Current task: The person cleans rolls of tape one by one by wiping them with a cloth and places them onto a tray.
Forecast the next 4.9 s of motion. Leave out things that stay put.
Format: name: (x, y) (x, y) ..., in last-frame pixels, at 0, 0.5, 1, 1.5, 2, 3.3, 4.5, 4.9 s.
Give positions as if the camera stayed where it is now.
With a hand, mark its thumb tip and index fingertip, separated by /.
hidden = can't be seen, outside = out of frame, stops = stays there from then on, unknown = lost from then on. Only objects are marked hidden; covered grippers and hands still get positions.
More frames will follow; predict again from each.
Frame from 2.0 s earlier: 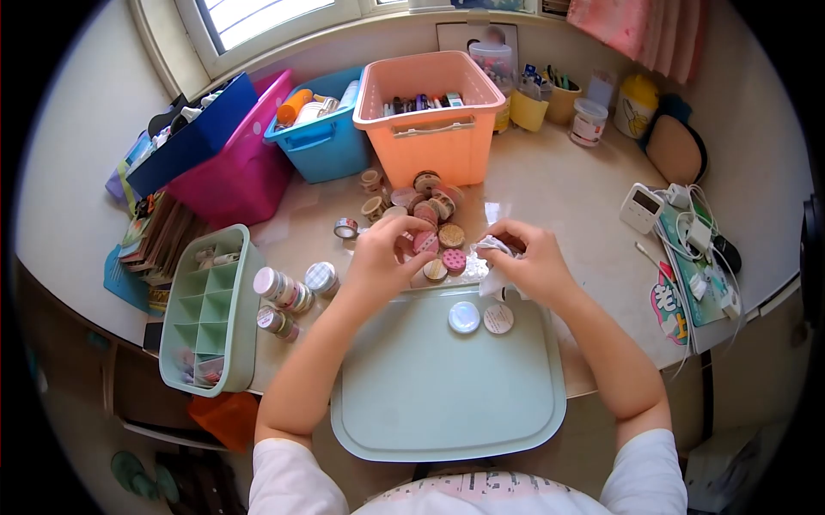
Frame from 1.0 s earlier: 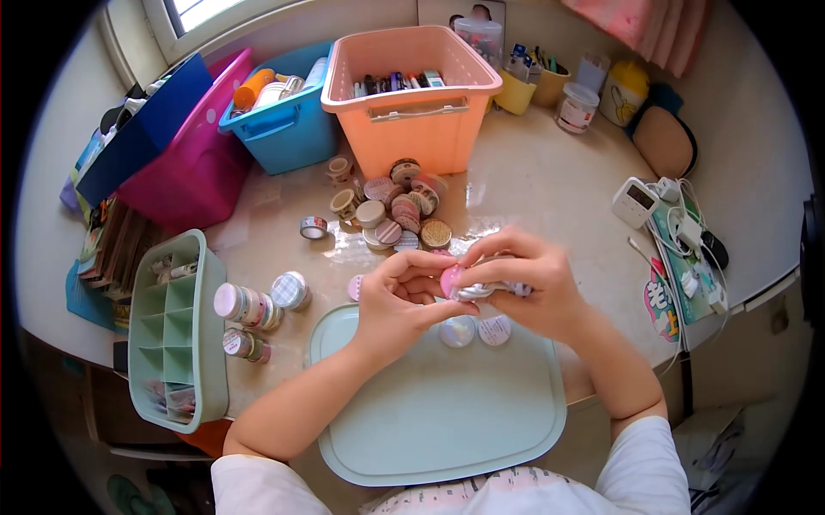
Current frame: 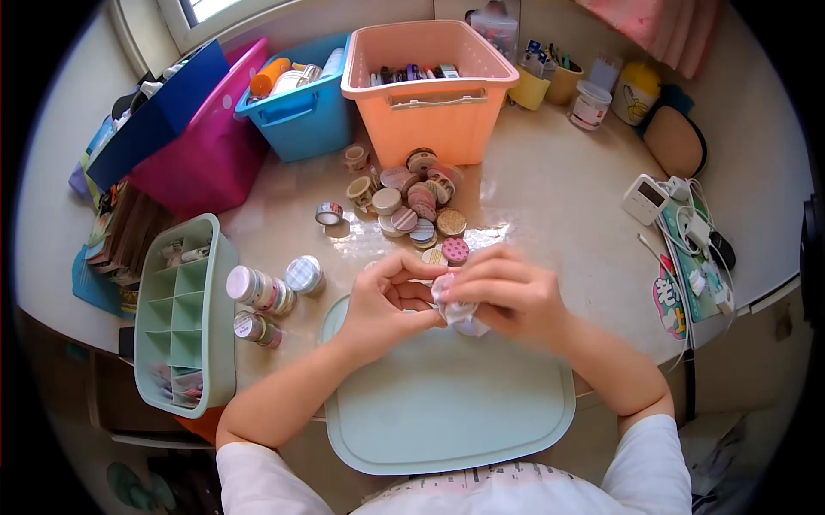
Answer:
white cloth: (459, 306) (456, 308) (504, 301) (476, 306) (487, 313) (476, 301) stops
pink tape roll with white band: (445, 286) (446, 303) (453, 298) (447, 280) (453, 295) (450, 278) (457, 283) (459, 283)
left hand: (448, 311)/(436, 275) (456, 326)/(439, 291) (461, 329)/(453, 287) (448, 305)/(451, 249) (455, 313)/(444, 272) (445, 301)/(446, 280) (446, 307)/(442, 287) (443, 309)/(445, 283)
right hand: (468, 302)/(448, 293) (483, 310)/(457, 304) (508, 291)/(483, 283) (468, 302)/(461, 279) (486, 293)/(468, 286) (472, 292)/(470, 262) (474, 299)/(479, 273) (474, 302)/(480, 281)

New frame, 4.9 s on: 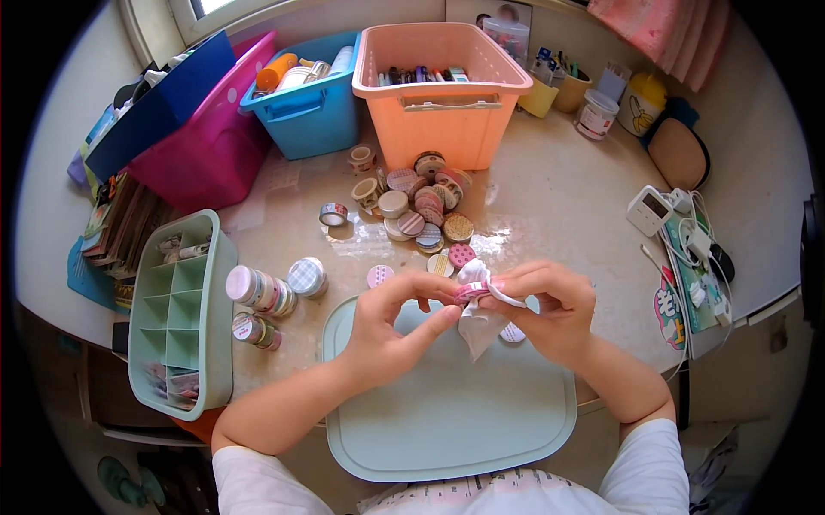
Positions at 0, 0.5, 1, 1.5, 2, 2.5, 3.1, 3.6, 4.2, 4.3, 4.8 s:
white cloth: (481, 306) (476, 310) (501, 275) (504, 273) (520, 246) (454, 302) (509, 268) (477, 297) (458, 305) (474, 275) (482, 298)
pink tape roll with white band: (472, 292) (464, 303) (428, 333) (427, 339) stops
mauve striped tape roll: (411, 223) (411, 223) (411, 223) (414, 224) (411, 239) (446, 293) (445, 286) (454, 288) (453, 300) (452, 291) (462, 295)
left hand: (451, 317)/(455, 291) (452, 312)/(455, 294) (422, 326)/(425, 315) (421, 248)/(408, 207) (418, 255)/(409, 218) (462, 332)/(436, 265) (452, 313)/(433, 237) (458, 318)/(459, 257) (448, 325)/(454, 270) (446, 311)/(451, 256) (448, 315)/(459, 281)
right hand: (483, 311)/(492, 290) (484, 314)/(481, 303) (511, 249)/(512, 237) (506, 272)/(505, 250) (511, 265)/(502, 240) (475, 314)/(464, 306) (510, 271)/(504, 245) (489, 293)/(482, 268) (480, 327)/(469, 328) (499, 297)/(487, 293) (492, 304)/(485, 270)

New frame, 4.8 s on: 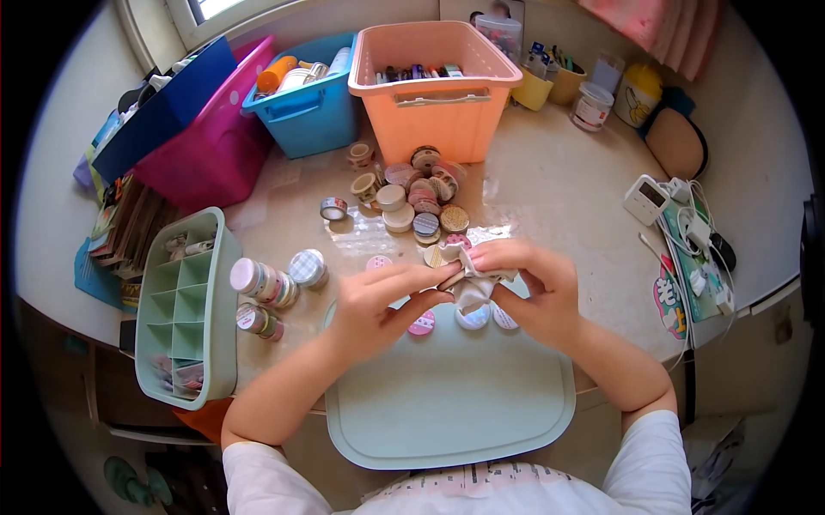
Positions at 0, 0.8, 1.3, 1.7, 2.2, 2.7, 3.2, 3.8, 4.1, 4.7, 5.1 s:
white cloth: (473, 282) (474, 287) (476, 277) (461, 294) (466, 282) (467, 283) (468, 295) (473, 299) (469, 291) (511, 244) (513, 244)
mauve striped tape roll: (452, 278) (454, 278) (458, 269) (450, 285) (454, 281) (451, 276) (455, 281) (457, 281) (456, 282) (416, 322) (410, 320)
left hand: (441, 300)/(451, 266) (436, 294)/(438, 275) (440, 285)/(434, 265) (438, 303)/(450, 295) (437, 294)/(441, 278) (434, 286)/(439, 266) (437, 297)/(456, 269) (445, 302)/(462, 276) (438, 292)/(451, 272) (414, 313)/(426, 297) (418, 346)/(422, 310)
right hand: (484, 289)/(475, 254) (478, 296)/(478, 271) (484, 288)/(483, 266) (474, 296)/(468, 286) (483, 285)/(479, 275) (482, 291)/(481, 276) (478, 294)/(472, 281) (474, 296)/(473, 274) (479, 292)/(478, 274) (512, 227)/(513, 214) (514, 225)/(514, 215)

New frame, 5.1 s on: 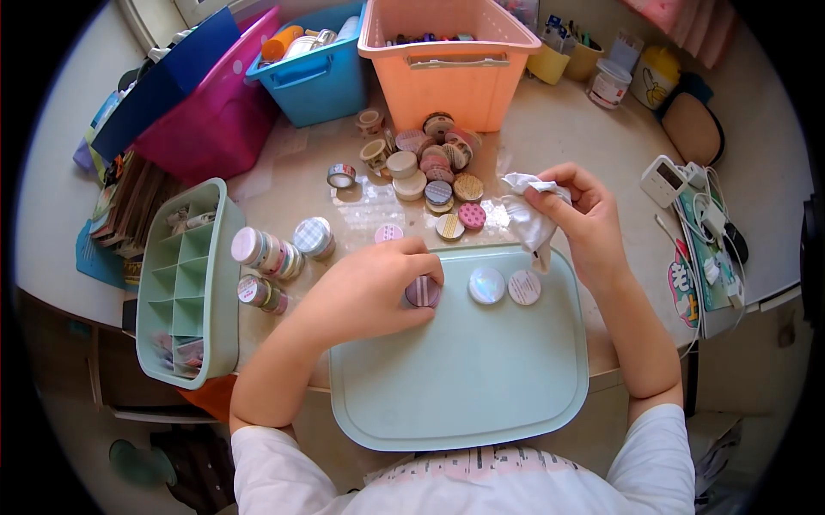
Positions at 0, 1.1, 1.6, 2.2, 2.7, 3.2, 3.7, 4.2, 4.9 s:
white cloth: (532, 214) (513, 206) (503, 212) (474, 238) (451, 238) (441, 219) (489, 229) (467, 236) (488, 266)
yellow patterned tape roll: (450, 227) (441, 231) (452, 220) (450, 234) (445, 229) (431, 229) (457, 228) (453, 241) (480, 250)
left hand: (429, 320)/(434, 281) (435, 244)/(431, 216) (442, 225)/(444, 202) (437, 226)/(457, 217) (429, 226)/(459, 212) (428, 234)/(458, 215) (438, 230)/(436, 221) (461, 269)/(426, 191) (459, 273)/(457, 224)
right hand: (535, 194)/(534, 183) (514, 209)/(508, 183) (508, 224)/(500, 191) (492, 255)/(472, 224) (481, 273)/(456, 251) (473, 267)/(444, 239) (504, 241)/(492, 208) (487, 271)/(457, 251) (492, 263)/(485, 239)

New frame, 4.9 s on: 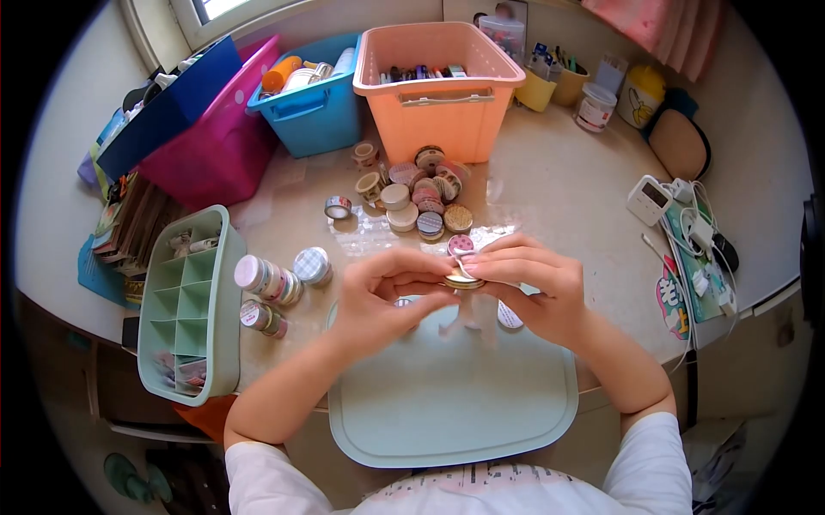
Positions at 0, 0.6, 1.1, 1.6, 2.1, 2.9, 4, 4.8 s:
white cloth: (473, 294) (467, 311) (466, 309) (468, 305) (469, 310) (466, 304) (466, 310) (472, 324)
left hand: (447, 300)/(444, 255) (439, 294)/(442, 272) (449, 293)/(456, 274) (447, 294)/(450, 270) (452, 292)/(445, 264) (442, 293)/(435, 277) (444, 293)/(442, 276) (460, 301)/(452, 269)

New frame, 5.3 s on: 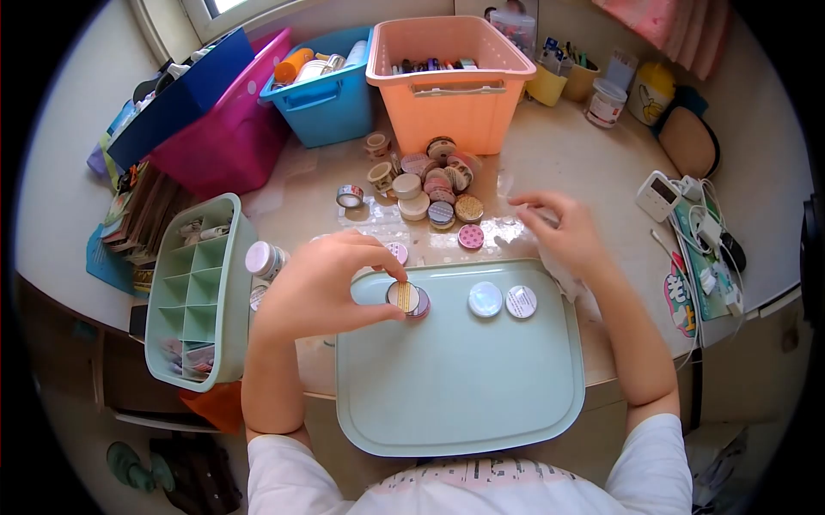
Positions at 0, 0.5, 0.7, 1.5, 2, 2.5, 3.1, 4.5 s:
white cloth: (556, 257) (496, 234) (518, 256) (509, 259) (489, 248) (471, 243) (468, 263) (515, 280)
pink polka-dot tape roll: (470, 237) (470, 238) (465, 251) (455, 267) (462, 267) (452, 257) (458, 249) (462, 290)
left hand: (399, 312)/(399, 281) (410, 324)/(423, 272) (443, 287)/(441, 215) (452, 302)/(468, 245) (461, 294)/(469, 250) (452, 282)/(461, 232) (451, 271)/(459, 222) (408, 341)/(421, 267)
right hand: (520, 214)/(516, 200) (470, 252)/(475, 215) (473, 271)/(475, 213) (529, 267)/(540, 205) (499, 265)/(479, 241) (494, 274)/(471, 263) (496, 286)/(479, 283) (471, 292)/(471, 255)

